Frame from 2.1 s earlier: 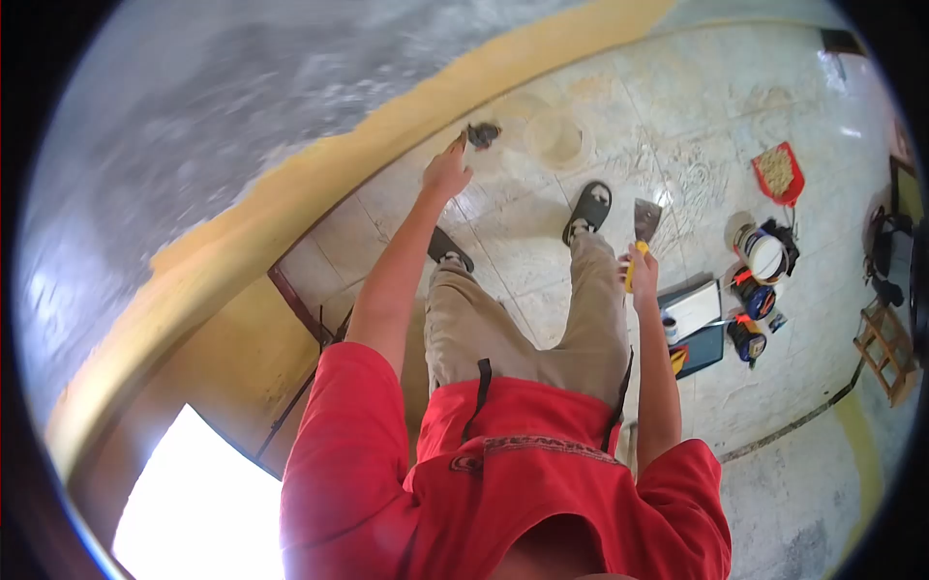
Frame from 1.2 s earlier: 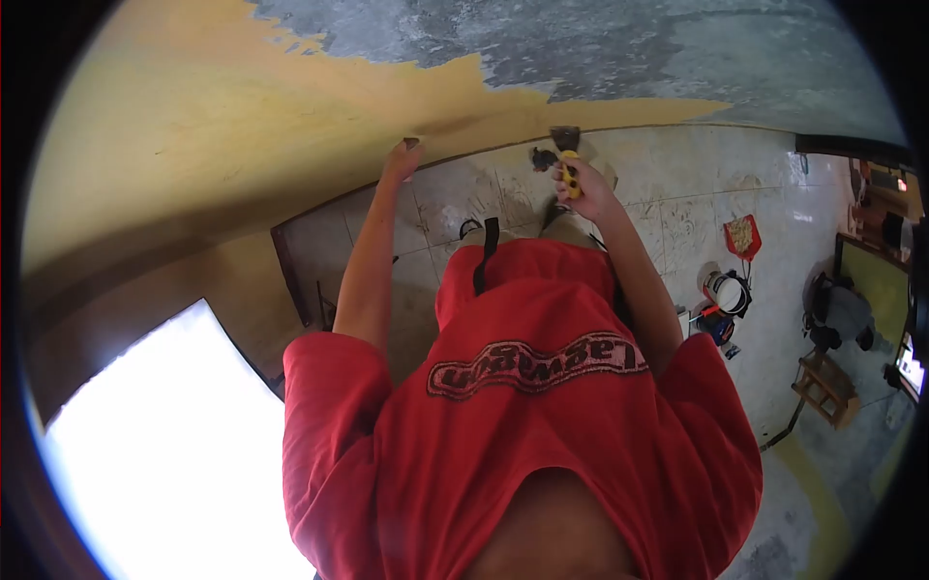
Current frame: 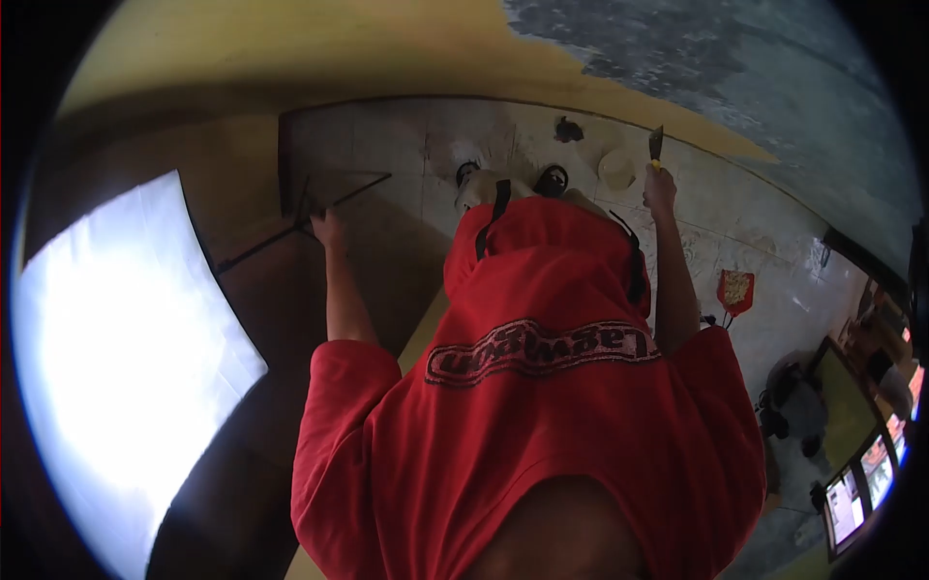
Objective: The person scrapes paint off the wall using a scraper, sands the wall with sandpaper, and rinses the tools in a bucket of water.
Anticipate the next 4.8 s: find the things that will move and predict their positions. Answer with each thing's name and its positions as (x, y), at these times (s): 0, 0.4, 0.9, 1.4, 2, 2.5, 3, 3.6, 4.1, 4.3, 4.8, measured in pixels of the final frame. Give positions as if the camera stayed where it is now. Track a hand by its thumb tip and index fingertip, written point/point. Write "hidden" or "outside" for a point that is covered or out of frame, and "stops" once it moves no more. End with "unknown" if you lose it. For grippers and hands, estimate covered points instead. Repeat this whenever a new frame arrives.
yellow-handled metal scraper: (655, 159) (652, 194) (621, 193) (530, 98) (535, 70) (544, 62) stops
narrow brown strip (folded sandpaper): (316, 209) (323, 207) (352, 223) (452, 95) (558, 63) (570, 58) stops
left hand: (331, 204)/(317, 203) (337, 203)/(313, 199) (366, 223)/(354, 220) (452, 94)/(456, 88) (534, 61)/(548, 67) (543, 50)/(558, 61) (541, 64)/(556, 75) stops
right hand: (649, 165)/(649, 179) (646, 195)/(648, 208) (618, 199)/(619, 210) (531, 96)/(523, 108) (532, 63)/(531, 71) (542, 55)/(539, 65) (541, 72)/(536, 85) (540, 73)/(534, 87) (543, 63)/(539, 69) (543, 66)/(539, 81) (540, 69)/(538, 80)

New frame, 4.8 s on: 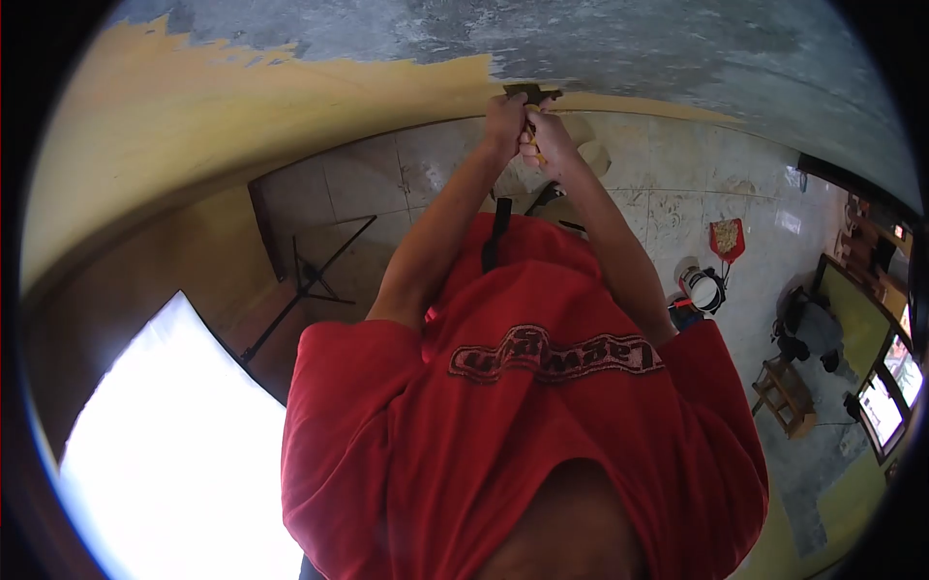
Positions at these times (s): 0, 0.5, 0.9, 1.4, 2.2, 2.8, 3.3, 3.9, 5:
yellow-handled metal scraper: (530, 109) (528, 108) (531, 110) (533, 108) (531, 109) (525, 106) (535, 105) (548, 106) (559, 114)
narrow brown strip (folded sandpaper): (549, 94) (549, 95) (553, 95) (552, 98) (547, 101) (542, 96) (553, 97) (570, 97) (576, 104)
left hand: (525, 99)/(536, 109) (528, 92)/(542, 104) (527, 100)/(538, 109) (533, 95)/(540, 105) (528, 96)/(532, 109) (524, 97)/(527, 107) (537, 97)/(544, 102) (549, 99)/(559, 108) (556, 100)/(564, 101)
right hand: (526, 113)/(527, 127) (528, 109)/(529, 120) (529, 111)/(526, 123) (534, 104)/(534, 117) (531, 110)/(532, 123) (526, 101)/(527, 113) (534, 110)/(533, 122) (550, 115)/(553, 131) (556, 118)/(555, 132)

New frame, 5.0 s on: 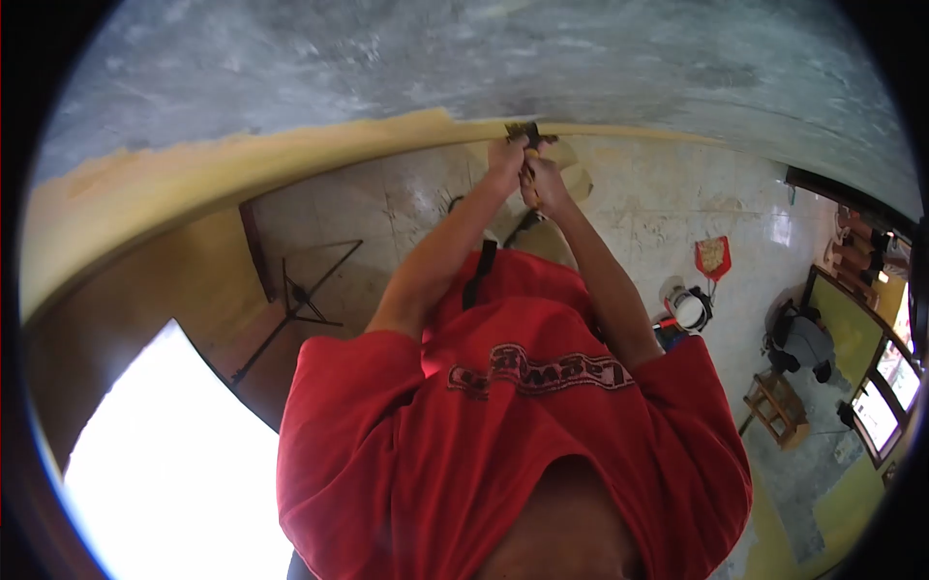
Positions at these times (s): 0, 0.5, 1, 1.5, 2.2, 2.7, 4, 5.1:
yellow-handled metal scraper: (528, 149) (532, 150) (538, 206) (488, 173) (509, 169) (554, 190) (474, 155) (475, 159)
narrow brown strip (folded sandpaper): (546, 138) (549, 137) (483, 187) (363, 222) (362, 279) (362, 264) (494, 135) (494, 138)
left hand: (526, 135)/(534, 136) (530, 125)/(535, 127) (477, 185)/(487, 185) (352, 227)/(358, 222) (363, 280)/(367, 270) (358, 265)/(361, 258) (465, 130)/(477, 135) (469, 141)/(479, 152)
right hand: (525, 153)/(524, 168) (528, 144)/(527, 162) (537, 209)/(535, 226) (490, 183)/(500, 173) (511, 179)/(518, 172) (551, 196)/(560, 191) (467, 151)/(467, 163) (471, 153)/(470, 164)

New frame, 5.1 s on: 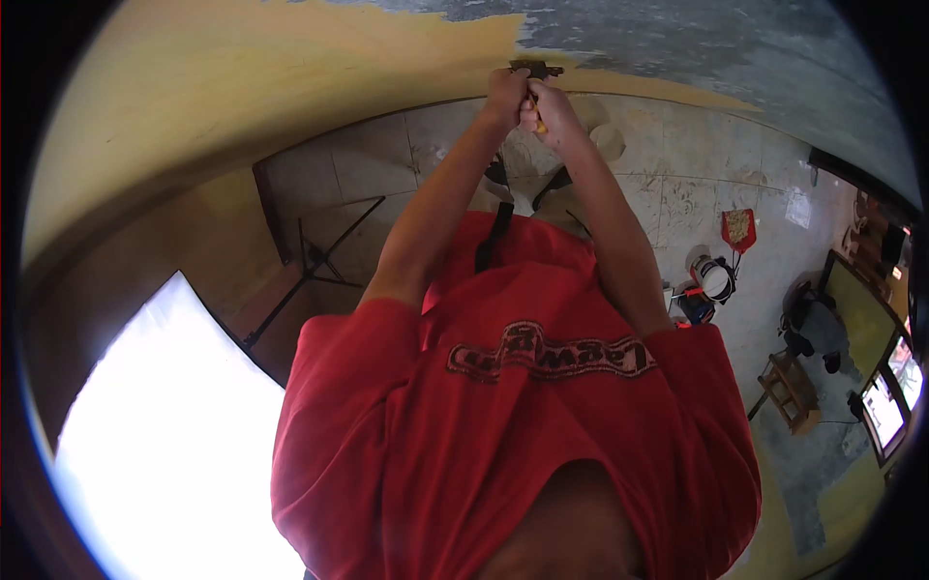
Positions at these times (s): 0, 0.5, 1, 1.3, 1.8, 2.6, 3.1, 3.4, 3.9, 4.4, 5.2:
yellow-handled metal scraper: (531, 90) (533, 81) (534, 77) (537, 81) (539, 85) (539, 81) (545, 80) (545, 83) (556, 75) (557, 90) (568, 104)
narrow brown strip (folded sandpaper): (552, 71) (553, 68) (557, 62) (559, 64) (558, 71) (558, 68) (564, 68) (564, 71) (576, 65) (573, 71) (532, 87)
left hand: (524, 73)/(535, 85) (531, 72)/(541, 80) (533, 67)/(539, 79) (531, 61)/(540, 74) (526, 59)/(535, 67) (539, 72)/(545, 78) (539, 66)/(545, 76) (540, 69)/(547, 81) (556, 62)/(563, 75) (553, 79)/(559, 81) (520, 79)/(530, 78)
right hand: (528, 83)/(527, 94) (531, 73)/(532, 82) (529, 73)/(528, 86) (530, 64)/(528, 82) (533, 70)/(531, 85) (536, 85)/(534, 97) (541, 77)/(540, 97) (543, 76)/(543, 95) (551, 78)/(553, 92) (554, 87)/(549, 103) (560, 109)/(560, 126)

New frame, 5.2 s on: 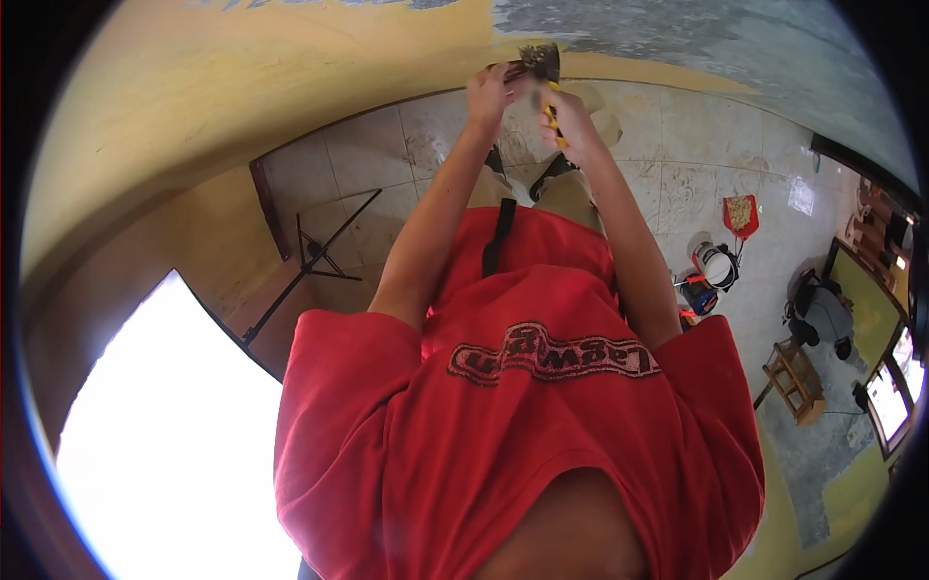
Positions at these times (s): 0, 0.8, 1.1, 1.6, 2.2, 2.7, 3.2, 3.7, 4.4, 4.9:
yellow-handled metal scraper: (550, 86) (628, 178) (631, 214) (672, 222) (649, 203) (546, 96) (526, 65) (535, 62) (534, 64) (532, 69)
narrow brown strip (folded sandpaper): (514, 71) (537, 121) (587, 191) (448, 233) (438, 208) (514, 108) (544, 54) (549, 46) (556, 52) (554, 55)
left hand: (501, 63)/(513, 62) (550, 155)/(541, 125) (599, 226)/(591, 187) (438, 238)/(438, 227) (406, 241)/(436, 204) (499, 95)/(518, 97) (522, 53)/(533, 65) (522, 44)/(544, 57) (524, 52)/(541, 64) (527, 55)/(537, 72)
right hand: (542, 91)/(543, 108) (632, 193)/(628, 196) (634, 229)/(646, 216) (664, 239)/(667, 232) (646, 211)/(647, 210) (544, 98)/(544, 109) (523, 62)/(522, 70) (536, 60)/(536, 72) (529, 60)/(531, 70) (531, 74)/(533, 85)

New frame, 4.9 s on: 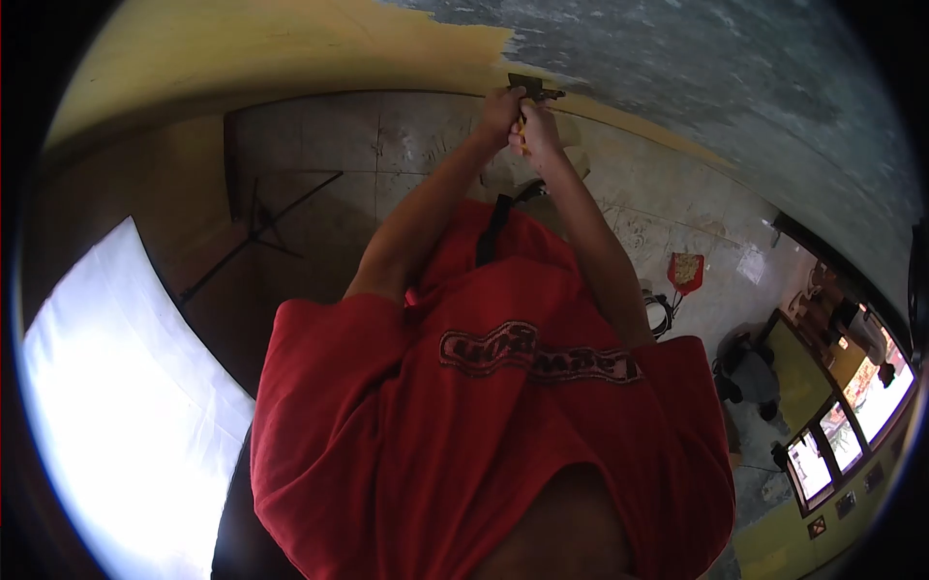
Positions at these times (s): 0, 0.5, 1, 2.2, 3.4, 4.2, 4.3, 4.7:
yellow-handled metal scraper: (524, 103) (525, 101) (521, 104) (521, 102) (547, 104) (524, 102) (520, 90) (508, 105)
narrow brown strip (folded sandpaper): (550, 94) (550, 93) (544, 96) (545, 89) (573, 96) (549, 91) (544, 84) (530, 96)
left hand: (523, 88)/(528, 106) (526, 87)/(526, 106) (522, 98)/(527, 111) (519, 86)/(526, 99) (544, 90)/(549, 106) (519, 76)/(522, 85) (514, 74)/(517, 80) (508, 95)/(507, 105)
right hand: (522, 107)/(520, 119) (523, 101)/(520, 114) (520, 110)/(517, 123) (524, 107)/(524, 119) (546, 103)/(544, 117) (524, 101)/(521, 112) (520, 87)/(519, 96) (504, 104)/(500, 118)

